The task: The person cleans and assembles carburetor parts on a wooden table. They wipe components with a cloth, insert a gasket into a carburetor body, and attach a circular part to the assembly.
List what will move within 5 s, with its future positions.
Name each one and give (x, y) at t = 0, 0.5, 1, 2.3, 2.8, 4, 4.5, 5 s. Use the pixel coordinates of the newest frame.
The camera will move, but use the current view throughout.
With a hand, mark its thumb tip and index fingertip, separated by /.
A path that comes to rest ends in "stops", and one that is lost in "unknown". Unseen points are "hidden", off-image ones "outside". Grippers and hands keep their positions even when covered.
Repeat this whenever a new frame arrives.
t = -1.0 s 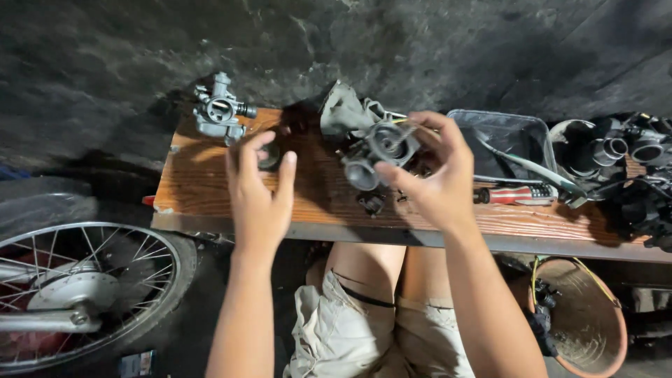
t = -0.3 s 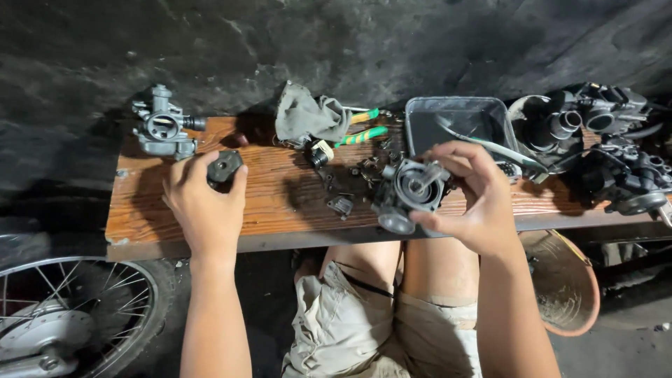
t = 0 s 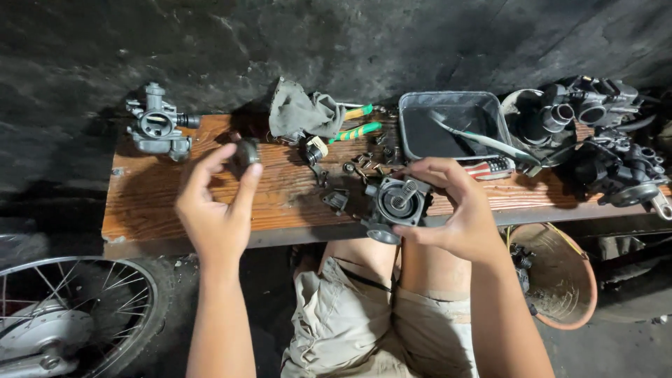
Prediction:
carburetor body with spring: (397, 206) (389, 197) (390, 191) (405, 188) stops
round metal carburetor cap: (245, 155) (325, 161) (317, 148) (333, 159) (305, 146) (336, 71) (352, 46) (338, 41)
grey cloth rag: (301, 113) (301, 113) (301, 113) (301, 113) (301, 113) (346, 61) (374, 75) (355, 51)
left hand: (261, 170)/(234, 149) (296, 164)/(313, 142) (301, 155)/(304, 133) (331, 164)/(324, 144) (296, 150)/(290, 125) (334, 86)/(342, 58) (358, 79)/(341, 21) (344, 67)/(328, 20)
right hand: (391, 236)/(411, 168) (389, 227)/(407, 164) (388, 222)/(408, 162) (406, 222)/(421, 156) (435, 150)/(441, 109) (358, 88)/(353, 63) (387, 49)/(376, 61) (372, 75)/(362, 34)

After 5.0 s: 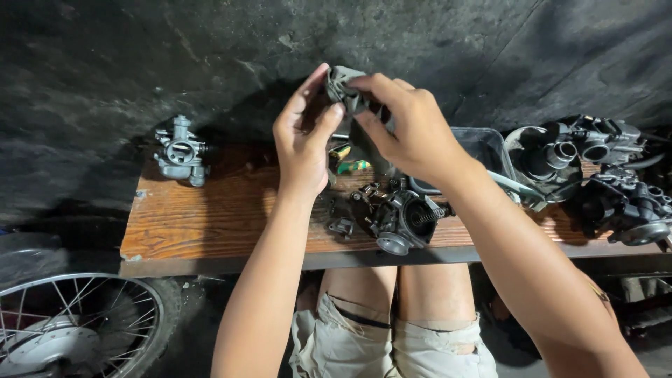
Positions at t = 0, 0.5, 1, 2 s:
round metal carburetor cap: (334, 89) (337, 86) (345, 88) (374, 78)
grey cloth rag: (353, 94) (377, 66) (364, 104) (376, 116)
left hand: (340, 111)/(326, 71) (331, 106)/(319, 63) (351, 116)/(337, 67) (357, 139)/(359, 133)
right hand: (364, 120)/(353, 85) (395, 63)/(390, 38) (369, 87)/(358, 96) (405, 80)/(393, 66)

